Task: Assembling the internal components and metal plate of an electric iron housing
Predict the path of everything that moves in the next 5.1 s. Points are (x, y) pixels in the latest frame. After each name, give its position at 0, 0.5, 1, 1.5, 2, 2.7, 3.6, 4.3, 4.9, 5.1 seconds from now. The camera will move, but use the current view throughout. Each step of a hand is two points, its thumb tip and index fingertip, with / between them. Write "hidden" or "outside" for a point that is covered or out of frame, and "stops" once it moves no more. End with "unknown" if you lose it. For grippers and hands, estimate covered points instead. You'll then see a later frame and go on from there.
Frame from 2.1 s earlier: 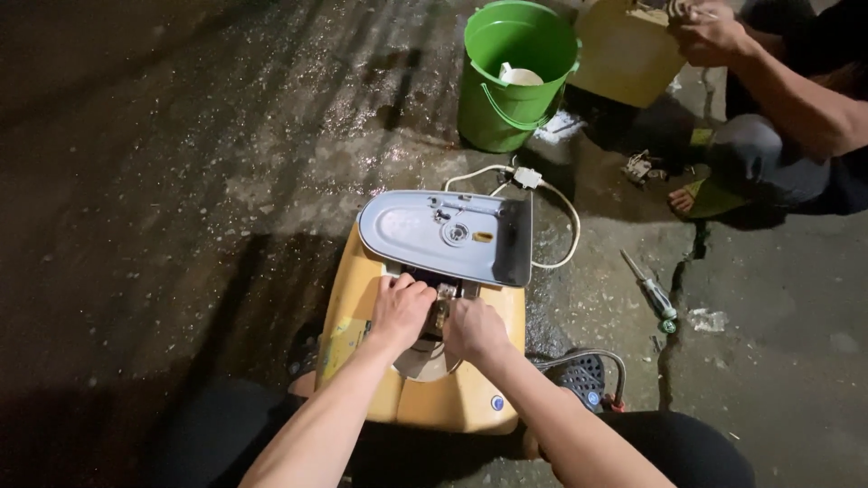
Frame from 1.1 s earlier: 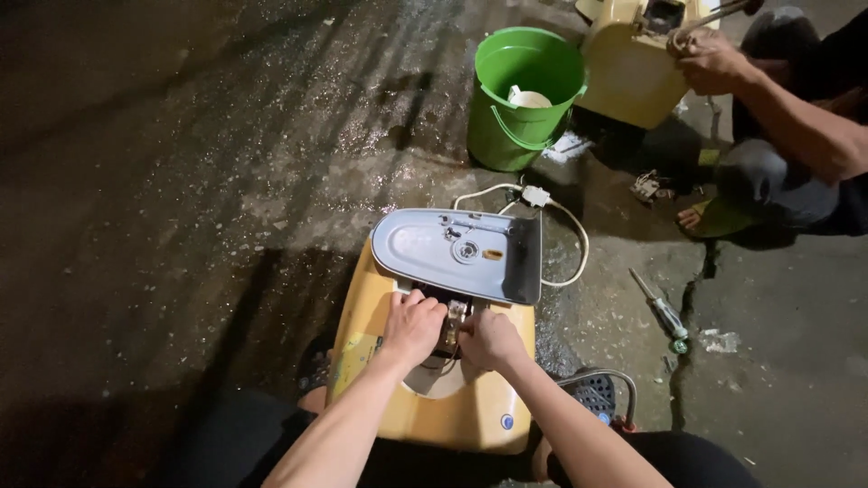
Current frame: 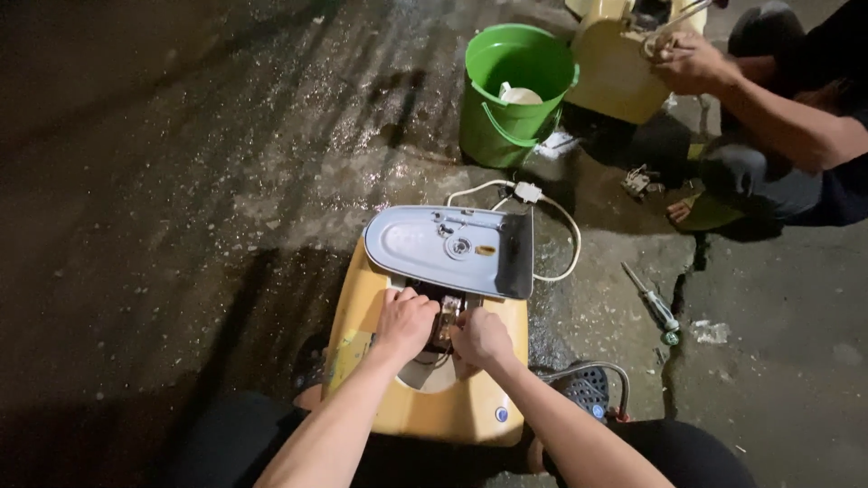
left hand: (434, 309)/(432, 317) (417, 325)/(433, 321) (432, 313)/(430, 333) (429, 313)/(425, 309) (428, 316)/(427, 311) (429, 326)/(435, 316) (439, 307)/(436, 312) (432, 287)/(432, 285) (502, 262)/(513, 255) (507, 265)/(510, 264)

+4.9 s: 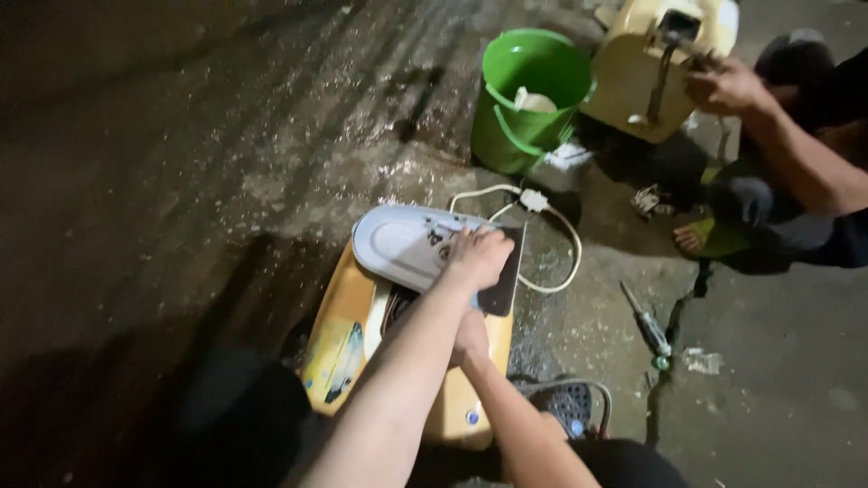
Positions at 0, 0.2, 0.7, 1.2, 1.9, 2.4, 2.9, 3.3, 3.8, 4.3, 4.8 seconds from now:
left hand: (493, 259)/(505, 252) (497, 262)/(500, 261) (509, 258)/(501, 265) (509, 255)/(504, 262) (419, 317)/(425, 312) (433, 306)/(425, 317) (427, 312)/(424, 315) (427, 305)/(430, 302) (423, 305)/(427, 301) (426, 306)/(429, 301) (418, 303)/(424, 296)

